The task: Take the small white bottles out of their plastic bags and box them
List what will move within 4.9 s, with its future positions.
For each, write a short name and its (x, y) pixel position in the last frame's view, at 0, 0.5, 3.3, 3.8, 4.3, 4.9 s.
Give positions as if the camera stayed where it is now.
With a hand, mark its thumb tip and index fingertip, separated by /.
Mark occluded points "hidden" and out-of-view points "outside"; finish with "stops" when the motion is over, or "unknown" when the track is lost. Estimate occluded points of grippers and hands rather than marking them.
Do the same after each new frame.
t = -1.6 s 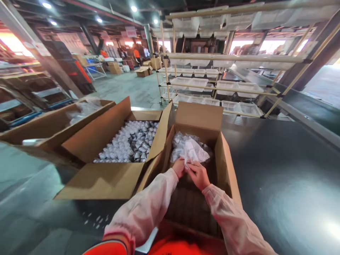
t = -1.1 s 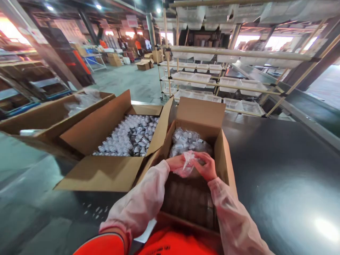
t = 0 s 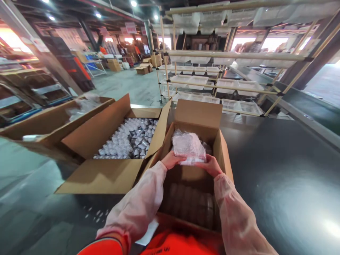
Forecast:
bubble bag with small white bottle: hidden hidden (203, 160) (201, 154) (199, 162) (193, 157)
left hand: (187, 161)/(187, 157) (186, 154)/(185, 155) (217, 159)/(219, 155) (197, 152)/(197, 151) (203, 162)/(202, 153) (191, 157)/(195, 158)
right hand: (195, 163)/(198, 158) (195, 158)/(197, 155) (208, 150)/(207, 152) (209, 153)/(210, 154) (204, 153)/(204, 152) (193, 157)/(191, 155)

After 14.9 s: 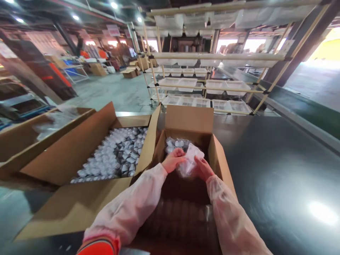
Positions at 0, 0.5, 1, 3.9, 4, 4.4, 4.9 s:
bubble bag with small white bottle: (190, 160) (188, 173) (184, 170) hidden hidden hidden hidden
bubble bag with small white bottle: hidden hidden hidden hidden (173, 185) (176, 174) (179, 163)
left hand: (187, 158)/(182, 156) (188, 179)/(186, 176) (177, 169)/(178, 163) unknown
right hand: (194, 154)/(190, 155) (191, 164)/(190, 164) (190, 165)/(189, 164) (167, 189)/(163, 188) (177, 184)/(178, 168) (183, 180)/(189, 184) (185, 174)/(186, 172)

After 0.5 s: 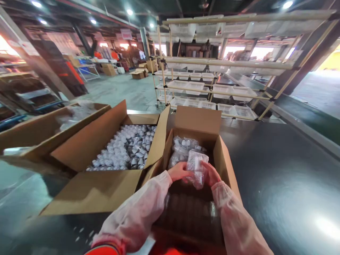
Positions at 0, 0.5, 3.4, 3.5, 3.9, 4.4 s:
bubble bag with small white bottle: hidden hidden hidden (183, 177) (186, 169) (189, 159)
left hand: (197, 173)/(195, 171) (188, 164)/(187, 159) unknown
right hand: (200, 160)/(198, 161) (199, 161)/(197, 161) (178, 181)/(175, 179) (187, 177)/(189, 163) (193, 174)/(197, 179) (195, 168)/(195, 168)

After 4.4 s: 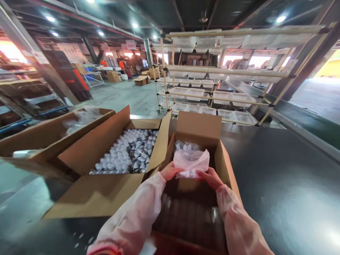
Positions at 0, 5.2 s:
right hand: (197, 172)/(196, 172) (192, 167)/(192, 175)

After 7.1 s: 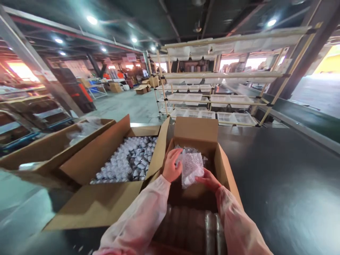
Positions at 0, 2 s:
bubble bag with small white bottle: (191, 169) (184, 183)
left hand: (182, 160)/(184, 150) (182, 165)/(184, 165)
right hand: (195, 179)/(194, 173) (188, 188)/(191, 188)

